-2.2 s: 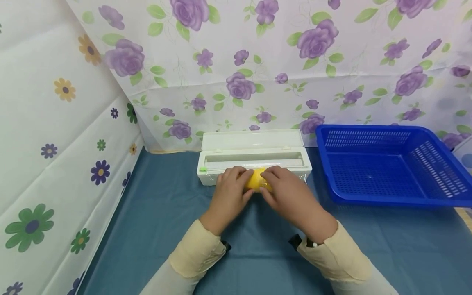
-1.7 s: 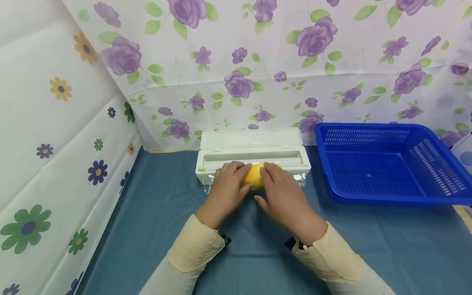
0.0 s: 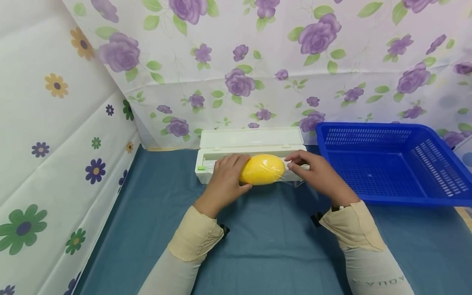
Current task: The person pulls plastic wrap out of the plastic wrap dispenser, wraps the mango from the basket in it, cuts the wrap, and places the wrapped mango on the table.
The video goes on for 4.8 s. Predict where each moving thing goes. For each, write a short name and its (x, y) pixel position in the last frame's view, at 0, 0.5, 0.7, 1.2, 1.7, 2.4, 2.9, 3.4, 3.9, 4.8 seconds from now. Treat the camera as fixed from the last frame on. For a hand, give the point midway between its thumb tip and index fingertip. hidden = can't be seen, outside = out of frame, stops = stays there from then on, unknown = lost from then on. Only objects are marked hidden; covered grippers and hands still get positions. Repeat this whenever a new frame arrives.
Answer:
yellow mango: (260, 169) (262, 169) (262, 169) (258, 169) (257, 169) (257, 168) (258, 168) (258, 164) (257, 159) (257, 152)
left hand: (249, 172) (250, 171) (250, 171) (250, 170) (251, 169) (250, 169) (246, 167) (245, 163) (245, 159) (245, 153)
right hand: (282, 162) (289, 154) (292, 147) (253, 170) (257, 169) (262, 168) (264, 165) (265, 162) (266, 157) (266, 151)

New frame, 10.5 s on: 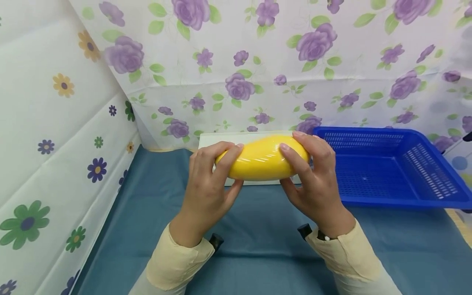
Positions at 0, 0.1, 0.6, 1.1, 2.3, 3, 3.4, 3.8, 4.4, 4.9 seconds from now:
yellow mango: (263, 159) (263, 162) (265, 184) (267, 205) (262, 233) (260, 229) (259, 228) (258, 226) (256, 221) (254, 216)
clear plastic wrap sheet: hidden hidden hidden (256, 179) (256, 195) (255, 194) (255, 192) (253, 190) (252, 189) (252, 186)
left hand: (239, 161) (239, 164) (242, 186) (244, 206) (246, 232) (247, 230) (247, 227) (249, 225) (248, 214) (245, 204)
right hand: (277, 158) (277, 161) (280, 184) (278, 204) (274, 234) (272, 225) (261, 230) (257, 226) (256, 219) (255, 214)

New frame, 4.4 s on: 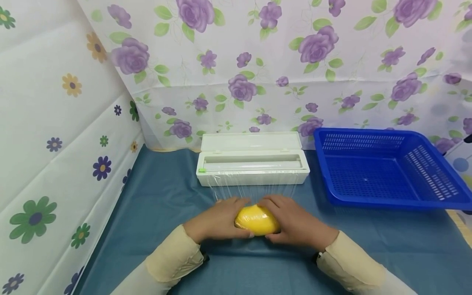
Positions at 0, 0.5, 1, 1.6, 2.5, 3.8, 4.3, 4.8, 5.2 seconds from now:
yellow mango: (257, 220) (256, 215) (259, 210) (260, 204) (258, 195) (254, 188) (253, 184) (255, 179) (255, 175)
clear plastic wrap sheet: (254, 188) (254, 185) (252, 182) (252, 179) (255, 175) (255, 170) (254, 167) hidden hidden
left hand: (250, 213) (247, 203) (254, 210) (252, 204) (255, 195) (251, 179) (248, 173) (250, 179) (249, 179)
right hand: (257, 218) (257, 213) (253, 208) (255, 195) (257, 193) (256, 187) (256, 184) (254, 178) (254, 173)

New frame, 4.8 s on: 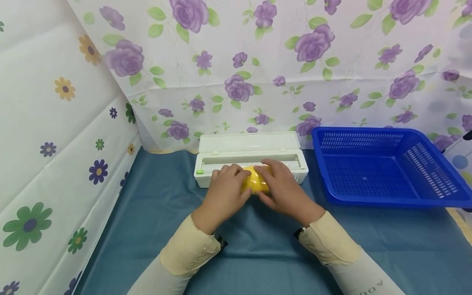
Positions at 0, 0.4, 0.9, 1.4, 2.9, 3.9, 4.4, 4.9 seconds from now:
yellow mango: (253, 179) (253, 176) (251, 172) (256, 166) (257, 165) (253, 161) stops
clear plastic wrap sheet: hidden hidden hidden hidden (287, 162) (253, 173) stops
left hand: (248, 180) (247, 179) (245, 172) (244, 167) (244, 166) (241, 165) stops
right hand: (252, 179) (252, 174) (245, 172) (261, 156) (292, 148) (256, 163) (261, 160) (263, 159)

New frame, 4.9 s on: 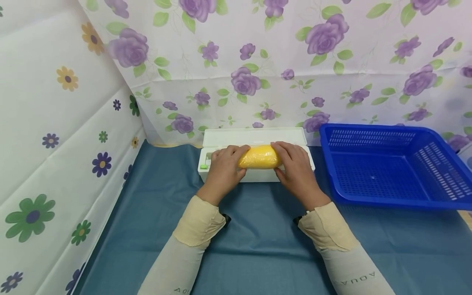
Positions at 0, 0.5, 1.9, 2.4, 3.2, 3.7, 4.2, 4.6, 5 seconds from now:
yellow mango: (260, 157) (259, 152) (259, 142) (260, 141) (261, 138) (262, 137) stops
clear plastic wrap sheet: (260, 170) (260, 167) (260, 160) (261, 160) stops
left hand: (246, 158) (244, 151) (243, 143) (243, 142) unknown
right hand: (269, 156) (272, 152) (274, 142) (275, 142) (276, 139) (278, 138) stops

